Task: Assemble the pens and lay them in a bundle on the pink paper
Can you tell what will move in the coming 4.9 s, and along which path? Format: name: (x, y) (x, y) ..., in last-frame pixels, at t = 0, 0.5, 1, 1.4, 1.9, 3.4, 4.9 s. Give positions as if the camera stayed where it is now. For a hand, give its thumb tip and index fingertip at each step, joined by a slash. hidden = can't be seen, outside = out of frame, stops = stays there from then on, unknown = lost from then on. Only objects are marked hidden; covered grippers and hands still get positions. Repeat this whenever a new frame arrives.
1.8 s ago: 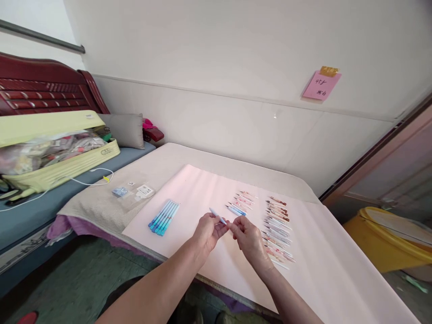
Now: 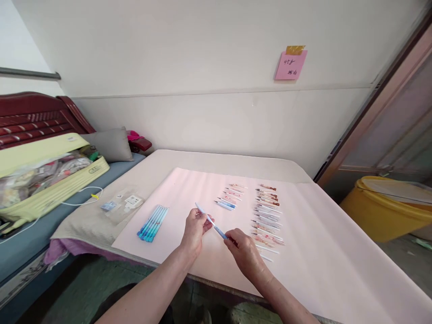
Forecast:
left hand: (208, 212)/(206, 213) (209, 214)/(205, 215) (209, 218)/(206, 219) (211, 221)/(210, 220) (215, 222)/(214, 222) (212, 219)/(210, 213) (204, 214)/(198, 209)
right hand: (228, 239)/(225, 243) (231, 241)/(227, 244) (225, 242)/(222, 245) (226, 243)/(223, 246) (225, 242)/(223, 244) (219, 242)/(218, 248) (221, 248)/(224, 241)

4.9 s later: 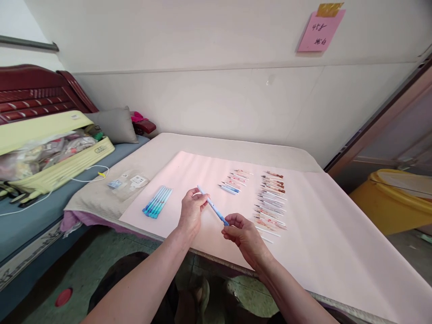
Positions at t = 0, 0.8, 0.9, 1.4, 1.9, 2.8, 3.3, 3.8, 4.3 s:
blue gradient pen: (214, 207) (213, 207) (213, 206) (208, 205) (168, 206) (165, 204) stops
left hand: (208, 195)/(202, 190) (209, 195)/(205, 191) (210, 195)/(206, 192) (208, 197)/(206, 194) (169, 197)/(171, 195) (229, 206)/(229, 203) (229, 207)/(228, 201) (210, 198)/(209, 199) (214, 203)/(213, 204)
right hand: (224, 227)/(228, 221) (225, 222)/(226, 222) (225, 223)/(226, 221) (227, 221)/(228, 221) (234, 220)/(233, 220) (234, 213)/(225, 218) (219, 213)/(210, 226) (236, 193)/(234, 193) (232, 193)/(231, 194)

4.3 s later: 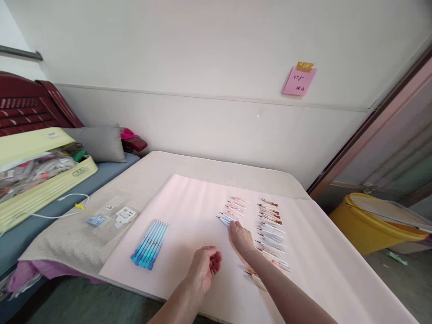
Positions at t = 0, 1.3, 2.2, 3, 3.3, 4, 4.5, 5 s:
light blue pen front section: (225, 222) (205, 241) (194, 228) (199, 228) (204, 234) (204, 237) (201, 234) (202, 234)
white pen refill: (225, 220) (225, 222) (212, 244) (211, 241) (213, 245) (216, 247) (212, 241) (213, 241)
left hand: (217, 248)/(216, 248) (207, 237)/(207, 238) (194, 225)/(193, 225) (201, 224)/(200, 226) (207, 231)/(207, 234) (206, 234)/(204, 235) (201, 231)/(200, 231) (201, 231)/(200, 231)
right hand: (233, 229)/(231, 228) (233, 230)/(233, 230) (226, 253)/(224, 260) (221, 249)/(221, 257) (215, 244)/(215, 253) (235, 230)/(232, 228) (231, 225)/(231, 222) (230, 222)/(230, 222)

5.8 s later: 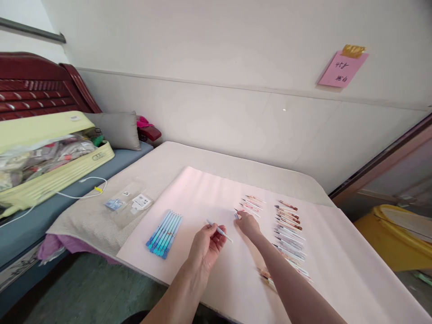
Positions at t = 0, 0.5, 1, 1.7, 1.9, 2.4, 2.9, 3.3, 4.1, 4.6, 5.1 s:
light blue pen front section: (217, 228) (216, 228) (216, 227) (214, 226) (217, 229) (223, 235) (230, 234) (243, 242) (247, 244) stops
blue pen rear barrel: (237, 217) (235, 213) (235, 218) (237, 230) (250, 248) (300, 309) (308, 321) (305, 311) (301, 297) (299, 302) (305, 311)
white pen refill: (227, 238) (227, 237) (227, 237) (226, 236) (228, 238) (234, 247) (242, 251) hidden hidden hidden hidden
left hand: (217, 225)/(217, 225) (216, 224)/(216, 225) (215, 223)/(215, 224) (214, 223)/(213, 223) (218, 225)/(217, 226) (224, 231)/(222, 231) (234, 233)/(231, 232) (248, 243)/(245, 242) (253, 249)/(252, 249) (253, 250)/(247, 244) (250, 249)/(244, 238)
right hand: (240, 221)/(237, 216) (236, 217)/(235, 212) (236, 223)/(233, 215) (239, 225)/(236, 217) (248, 237)/(246, 227) (265, 273)/(257, 243) (260, 287)/(251, 276) (261, 281)/(252, 273) (259, 272)/(250, 266) (258, 277)/(249, 272) (258, 278)/(249, 272)

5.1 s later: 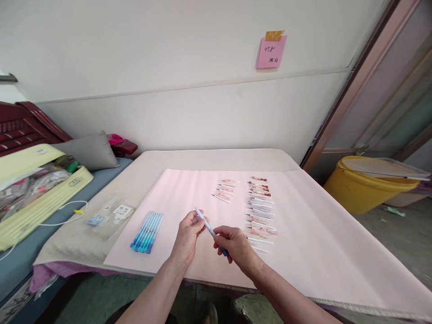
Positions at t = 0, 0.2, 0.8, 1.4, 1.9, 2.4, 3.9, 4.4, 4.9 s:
light blue pen front section: (203, 218) (201, 219) (203, 218) (203, 218) (201, 218) (192, 215) hidden (162, 224) (162, 224)
blue pen rear barrel: (217, 239) (217, 241) (218, 240) (219, 241) (213, 235) (208, 232) hidden (156, 243) (156, 243)
left hand: (205, 218)/(205, 212) (207, 219)/(203, 213) (206, 218)/(204, 215) (207, 219)/(203, 212) (203, 217)/(200, 212) (194, 215)/(193, 212) (202, 227)/(204, 222) (190, 223)/(196, 220) (193, 220)/(195, 219)

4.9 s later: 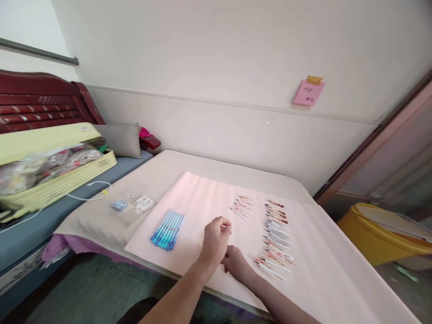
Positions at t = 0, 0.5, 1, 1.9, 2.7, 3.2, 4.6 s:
white pen refill: (238, 214) (238, 214) (238, 214) hidden (235, 225) (240, 225) (232, 240)
pale pink pen front section: hidden (240, 209) hidden hidden hidden hidden (218, 226)
left hand: (231, 228)/(234, 227) (228, 231)/(227, 228) (229, 229)/(227, 226) (226, 230)/(225, 227) (222, 228)/(220, 226) (220, 229)/(217, 229) (222, 220)/(220, 218)
right hand: (225, 253)/(222, 256) (248, 219)/(245, 219) (241, 213)/(240, 211) unknown

